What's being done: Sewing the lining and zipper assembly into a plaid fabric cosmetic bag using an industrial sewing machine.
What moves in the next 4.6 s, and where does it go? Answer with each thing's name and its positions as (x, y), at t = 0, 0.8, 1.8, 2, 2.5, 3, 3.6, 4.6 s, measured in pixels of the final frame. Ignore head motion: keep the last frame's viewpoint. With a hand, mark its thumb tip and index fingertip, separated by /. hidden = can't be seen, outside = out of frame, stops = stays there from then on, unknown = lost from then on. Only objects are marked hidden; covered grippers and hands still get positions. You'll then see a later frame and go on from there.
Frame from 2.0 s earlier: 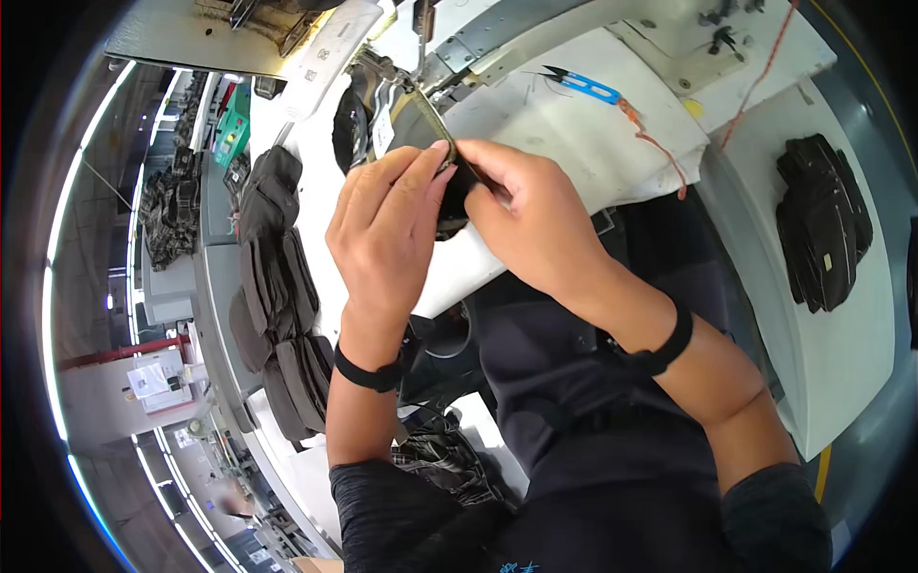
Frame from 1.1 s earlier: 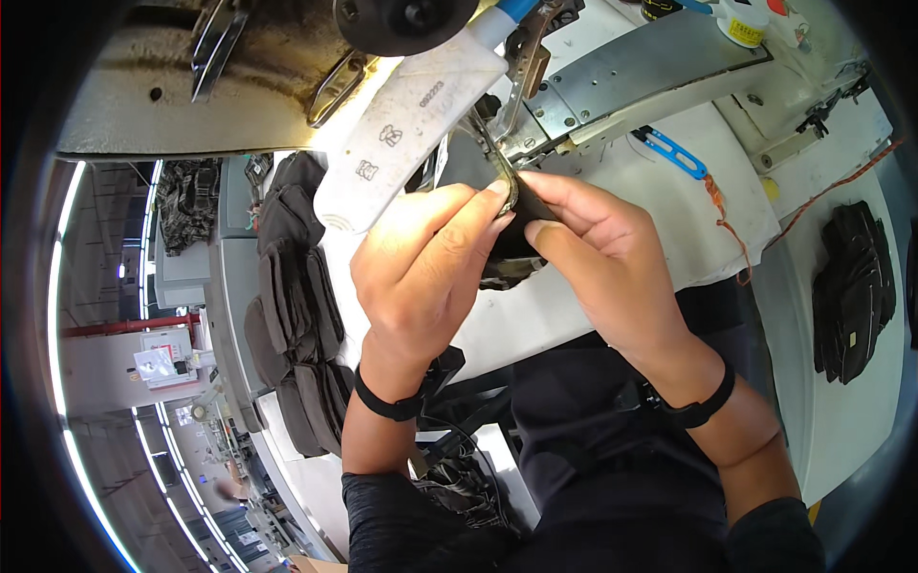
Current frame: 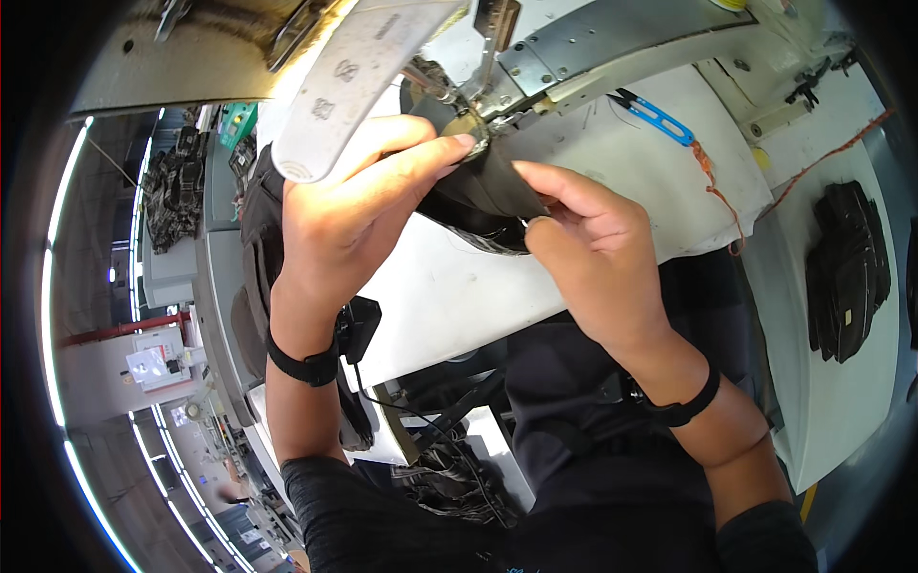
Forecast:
plaid cosmetic bag: (466, 183) (455, 196) (465, 187) (467, 185) (407, 172) (463, 175) (485, 235) (477, 231)
left hand: (424, 169)/(461, 135) (427, 153)/(445, 127) (431, 153)/(454, 124) (446, 151)/(458, 124) (478, 145)/(468, 128) (474, 201)/(467, 154) (480, 189)/(468, 163) (471, 191)/(463, 166)
right hand: (530, 226)/(502, 168) (480, 159)/(482, 171) (510, 186)/(494, 144) (512, 180)/(492, 145) (519, 187)/(492, 146) (510, 175)/(491, 140) (529, 221)/(516, 187) (519, 220)/(515, 188)

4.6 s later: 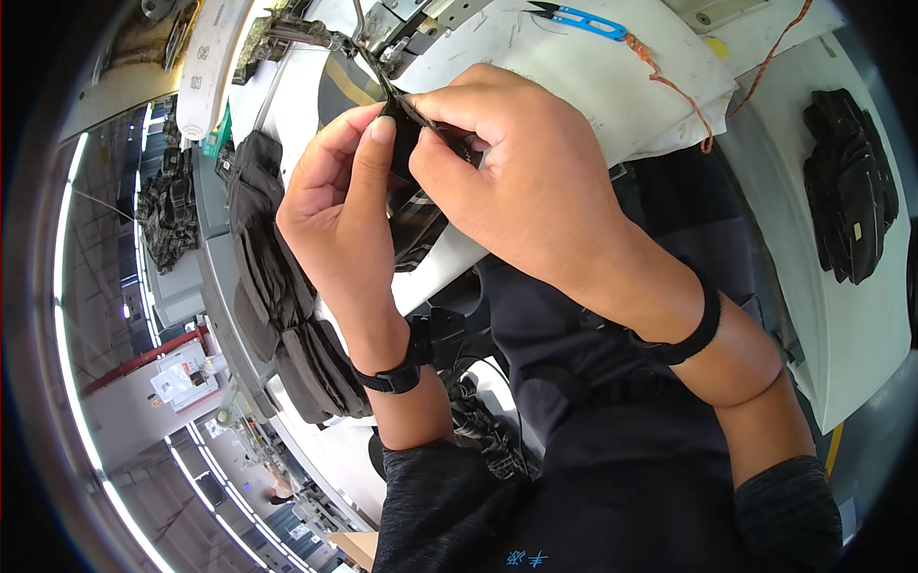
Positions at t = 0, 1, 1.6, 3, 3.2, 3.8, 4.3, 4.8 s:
plaid cosmetic bag: (394, 160) (320, 141) (375, 140) (383, 148) (388, 150) (380, 160) (378, 156) (380, 148)
left hand: (382, 124)/(375, 105) (364, 143)/(367, 106) (373, 106)/(361, 82) (358, 82)/(340, 73) (356, 87)/(340, 64) (352, 104)/(342, 88) (358, 101)/(354, 87) (376, 99)/(372, 87)
right hand: (429, 139)/(423, 111) (455, 153)/(407, 108) (430, 118)/(392, 88) (416, 129)/(389, 90) (421, 126)/(396, 83) (412, 127)/(396, 88) (414, 125)/(393, 87) (425, 124)/(405, 86)

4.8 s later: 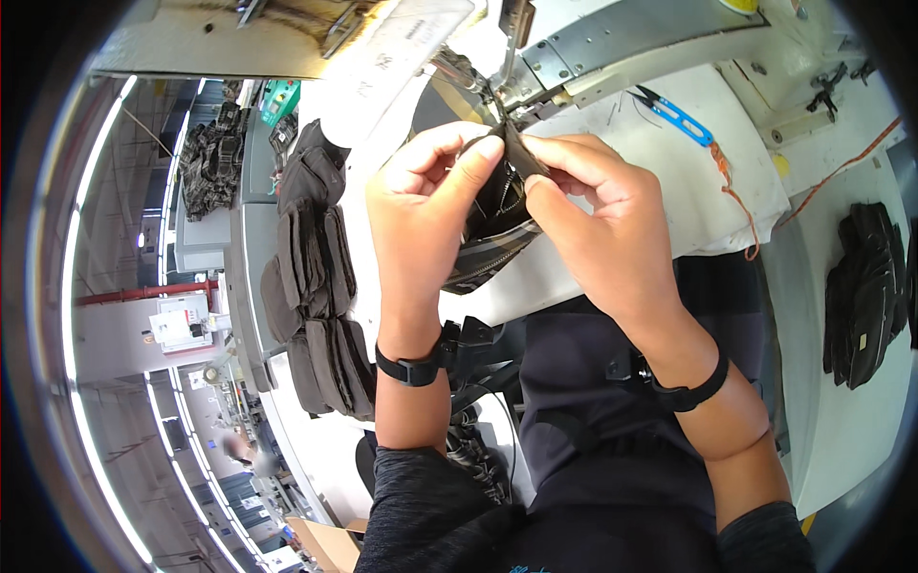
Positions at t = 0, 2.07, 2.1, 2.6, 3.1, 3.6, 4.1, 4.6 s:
plaid cosmetic bag: (485, 193) (388, 196) (388, 197) (393, 162) (480, 185) (473, 194) (457, 207) (471, 213)
left hand: (491, 146)/(487, 131) (524, 170)/(506, 128) (524, 166)/(508, 126) (495, 152)/(485, 119) (483, 161)/(468, 142) (440, 119)/(449, 87) (446, 147)/(485, 116) (477, 138)/(486, 114)
right hand: (533, 186)/(521, 142) (533, 164)/(517, 128) (534, 162)/(518, 126) (527, 137)/(513, 121) (513, 129)/(514, 105) (524, 169)/(522, 131) (529, 179)/(517, 132) (529, 160)/(522, 125)

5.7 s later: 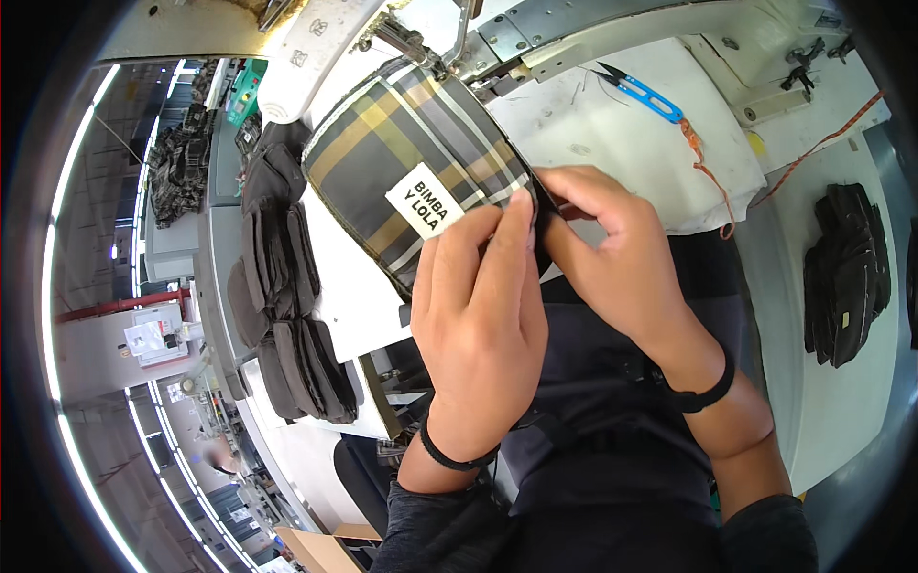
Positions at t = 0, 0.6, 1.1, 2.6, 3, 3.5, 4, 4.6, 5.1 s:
plaid cosmetic bag: (416, 175) (406, 176) (367, 135) (406, 109) (419, 136) (419, 137) (423, 149) (430, 153) (372, 112)
left hand: (518, 245)/(520, 194) (518, 230)/(514, 184) (464, 149)/(462, 123) (442, 148)/(446, 125) (440, 161)/(457, 127) (418, 127)/(441, 96) (412, 121)/(440, 89) (431, 114)/(438, 88) (434, 115)/(434, 102)
right hand: (548, 211)/(530, 172) (545, 210)/(518, 173) (498, 142)/(479, 117) (480, 170)/(474, 123) (493, 162)/(473, 128) (474, 120)/(473, 120) (466, 131)/(466, 113) (460, 117)/(473, 121) (466, 132)/(463, 133)

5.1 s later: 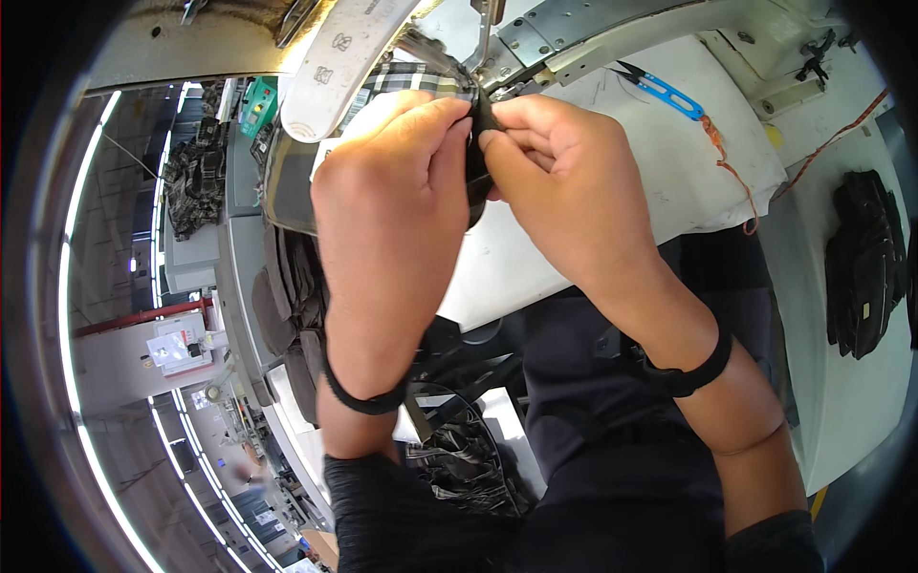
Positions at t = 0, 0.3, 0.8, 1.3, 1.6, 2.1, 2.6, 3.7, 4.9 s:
plaid cosmetic bag: (394, 122) (343, 168) (439, 173) (429, 177) (371, 160) (362, 179) (419, 126) (455, 105) (447, 224)
left hand: (459, 123)/(458, 109) (465, 111)/(457, 96) (424, 134)/(426, 114) (436, 131)/(439, 109) (470, 149)/(466, 131) (483, 130)/(480, 117) (478, 149)/(479, 114) (447, 145)/(439, 112) (456, 123)/(464, 100)
right hand: (491, 138)/(487, 138) (492, 124)/(487, 131) (498, 155)/(494, 127) (501, 176)/(487, 137) (512, 169)/(490, 146) (514, 151)/(480, 114) (512, 154)/(500, 124) (480, 132)/(510, 105) (494, 125)/(501, 117)

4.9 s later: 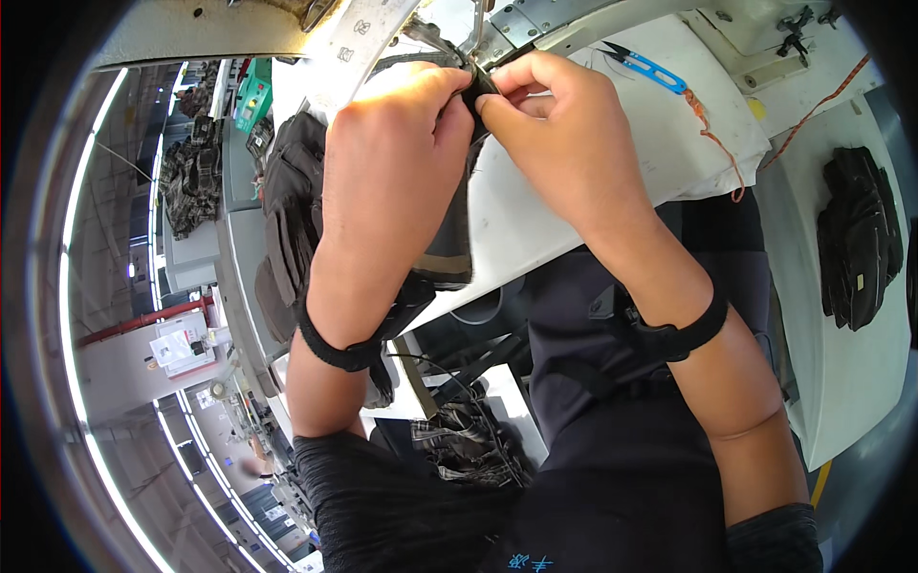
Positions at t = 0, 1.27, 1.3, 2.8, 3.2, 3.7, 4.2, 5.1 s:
plaid cosmetic bag: (448, 193) (457, 189) (458, 190) (452, 194) (458, 192) (461, 178) (440, 146) (457, 101)
blue thread snips: (648, 69) (648, 69) (648, 69) (648, 69) (648, 69) (648, 69) (648, 69) (624, 56)
left hand: (454, 101)/(460, 81) (392, 228)/(385, 187) (385, 233)/(394, 186) (409, 248)/(393, 214) (417, 252)/(393, 214) (421, 230)/(407, 192) (398, 189)/(386, 156) (430, 145)/(438, 174)
right hand: (488, 102)/(494, 95) (488, 133)/(485, 142) (485, 131)/(474, 143) (476, 150)/(447, 127) (508, 178)/(494, 172) (524, 167)/(506, 164) (495, 113)/(479, 112) (652, 70)/(631, 44)

